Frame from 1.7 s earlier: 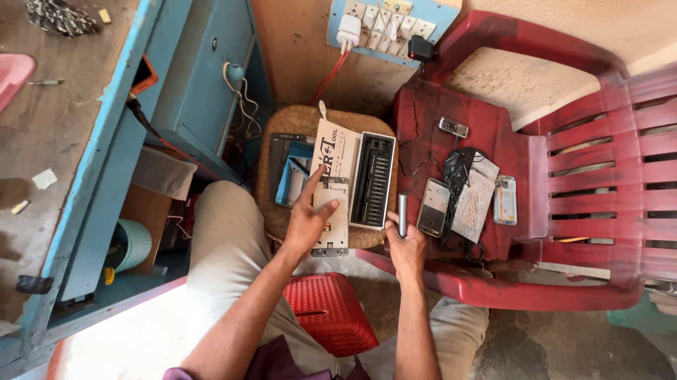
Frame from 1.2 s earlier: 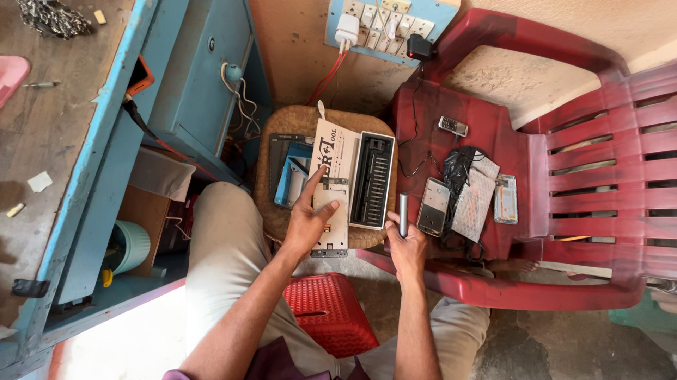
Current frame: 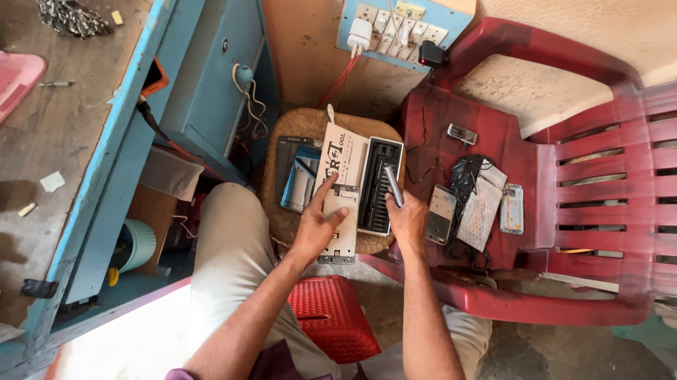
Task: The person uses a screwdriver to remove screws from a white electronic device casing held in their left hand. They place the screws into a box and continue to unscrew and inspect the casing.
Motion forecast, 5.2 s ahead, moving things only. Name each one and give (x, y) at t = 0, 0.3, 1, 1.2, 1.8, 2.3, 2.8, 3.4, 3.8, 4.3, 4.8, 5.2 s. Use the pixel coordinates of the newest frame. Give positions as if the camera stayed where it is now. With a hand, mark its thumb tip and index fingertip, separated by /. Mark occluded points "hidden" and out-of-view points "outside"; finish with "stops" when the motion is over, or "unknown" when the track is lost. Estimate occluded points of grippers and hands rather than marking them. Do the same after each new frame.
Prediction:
white phone casing: (340, 224) (340, 224) (339, 227) (346, 232) (349, 238) (350, 242) (351, 246) (349, 250) (346, 251) (346, 250) (338, 232) (337, 232)
silver pen-shaped screwdriver: (396, 191) (394, 185) (406, 188) (388, 218) (392, 233) (391, 232) (376, 235) (366, 235) (373, 238) (370, 239) (415, 204) (394, 186)
left hand: (347, 211)/(336, 174) (347, 211)/(336, 174) (347, 214)/(352, 195) (354, 217)/(360, 214) (356, 222)/(363, 224) (358, 225)/(365, 227) (360, 231)/(366, 231) (354, 233)/(361, 236) (354, 232)/(361, 234) (360, 234)/(363, 237) (348, 211)/(351, 217) (348, 211)/(352, 215)
right hand: (388, 193)/(393, 191) (387, 191)/(393, 189) (390, 198)/(391, 201) (367, 221)/(367, 227) (373, 226)/(364, 224) (365, 229)/(364, 224) (366, 237)/(370, 235) (365, 239)/(370, 235) (363, 238)/(371, 237) (366, 239)/(371, 237) (391, 206)/(392, 202) (380, 196)/(384, 194)

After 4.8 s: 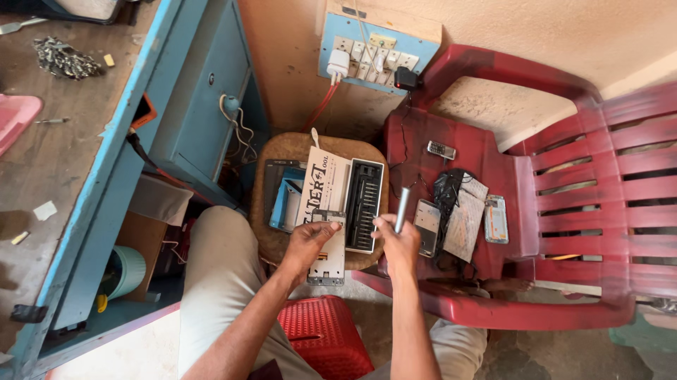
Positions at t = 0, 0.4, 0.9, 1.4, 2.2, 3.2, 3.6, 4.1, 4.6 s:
silver pen-shaped screwdriver: (401, 216) (381, 201) (381, 198) (374, 190) (373, 226) (422, 197) (406, 190) (409, 188) (410, 199)
right hand: (378, 220)/(380, 216) (368, 210)/(373, 208) (368, 205)/(377, 207) (373, 197)/(378, 193) (353, 232)/(353, 233) (419, 184)/(406, 188) (390, 177)/(388, 176) (398, 177)/(396, 178) (407, 187)/(399, 189)

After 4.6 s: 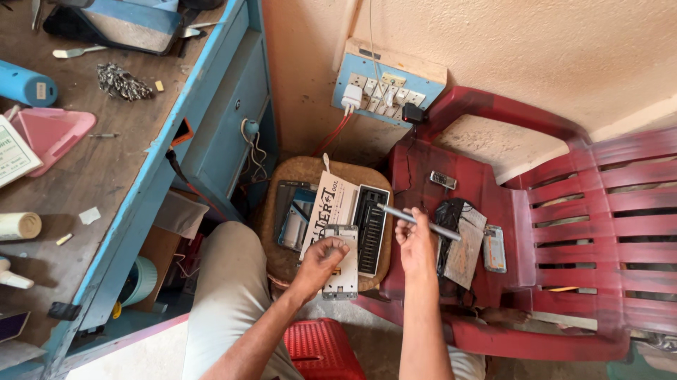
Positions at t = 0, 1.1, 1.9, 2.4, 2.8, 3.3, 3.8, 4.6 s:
silver pen-shaped screwdriver: (418, 222) (406, 254) (417, 208) (426, 230) (418, 271) (406, 279) (404, 280) (397, 281)
left hand: (346, 248)/(348, 251) (354, 261)/(352, 257) (344, 250)/(344, 237) (342, 249)/(338, 224) (347, 251)/(347, 235) (350, 254)/(356, 235) stops
right hand: (415, 209)/(408, 211) (385, 246)/(389, 251) (402, 198)/(403, 195) (412, 218)/(411, 217) (402, 264)/(405, 255) (390, 265)/(391, 255) (388, 265)/(389, 255) (383, 266)/(382, 256)

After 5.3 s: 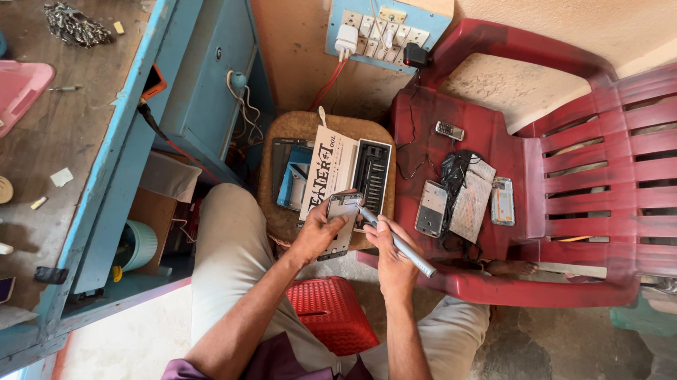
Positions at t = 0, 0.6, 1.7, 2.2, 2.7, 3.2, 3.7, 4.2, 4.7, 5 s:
silver pen-shaped screwdriver: (398, 242) (391, 241) (390, 240) (400, 240) (378, 245) (375, 232) (379, 235) (376, 232) stops
left hand: (345, 219)/(353, 193) (342, 218)/(350, 193) (340, 219)/(349, 196) (337, 214)/(342, 186) (331, 206)/(347, 188) (317, 187)/(350, 186) (315, 188)/(350, 183) (325, 192)/(345, 189) (304, 186)/(338, 186) (313, 188)/(347, 189)
right hand: (382, 225)/(380, 217) (378, 220)/(375, 213) (377, 224)/(373, 216) (390, 226)/(387, 215) (362, 281)/(376, 225) (374, 248)/(376, 228) (373, 245)/(381, 232) (375, 241)/(374, 231) stops

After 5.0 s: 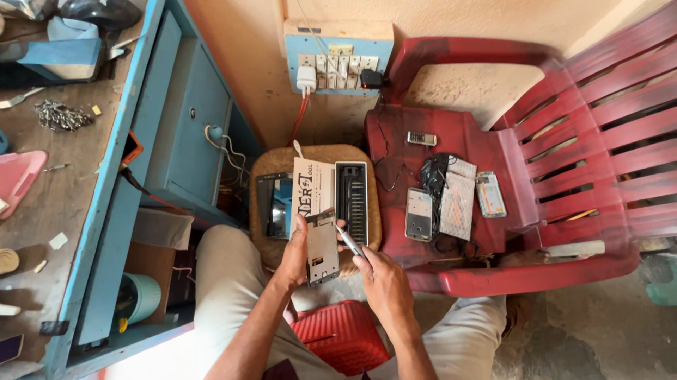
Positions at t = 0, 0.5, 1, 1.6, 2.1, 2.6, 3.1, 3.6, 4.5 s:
left hand: (297, 217)/(332, 213) (305, 221)/(337, 216) (318, 232)/(339, 223) (318, 235)/(341, 224) (312, 229)/(340, 225) (310, 227)/(339, 226) (306, 224)/(337, 223) (293, 214)/(333, 219) (282, 206)/(327, 210)
right hand: (357, 259)/(362, 249) (356, 261)/(363, 251) (362, 264)/(364, 268) (365, 267)/(363, 272) (360, 264)/(363, 268) (359, 262)/(363, 266) (356, 262)/(359, 263) (364, 272)/(369, 257) (358, 273)/(363, 261)

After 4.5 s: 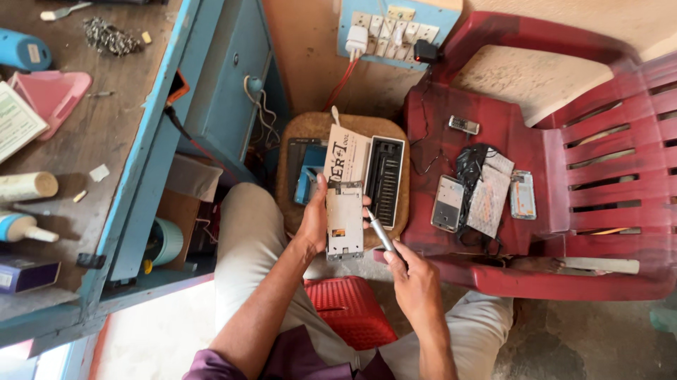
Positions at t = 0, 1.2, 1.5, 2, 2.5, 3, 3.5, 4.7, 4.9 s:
silver pen-shaped screwdriver: (389, 247) (384, 248) (384, 236) (382, 233) (387, 220) (385, 217) (384, 216) (391, 241) (393, 252)
left hand: (317, 177)/(361, 187) (317, 177)/(360, 185) (317, 177)/(362, 187) (327, 182)/(363, 190) (334, 187)/(361, 202) (331, 186)/(357, 202) (330, 186)/(358, 203) (318, 180)/(357, 190) (323, 181)/(355, 191)
right hand: (388, 254)/(392, 243) (382, 253)/(385, 243) (380, 237)/(383, 226) (379, 234)/(383, 223) (384, 222)/(393, 229) (383, 219)/(390, 224) (383, 219)/(390, 223) (390, 252)/(389, 255) (387, 260)/(388, 269)

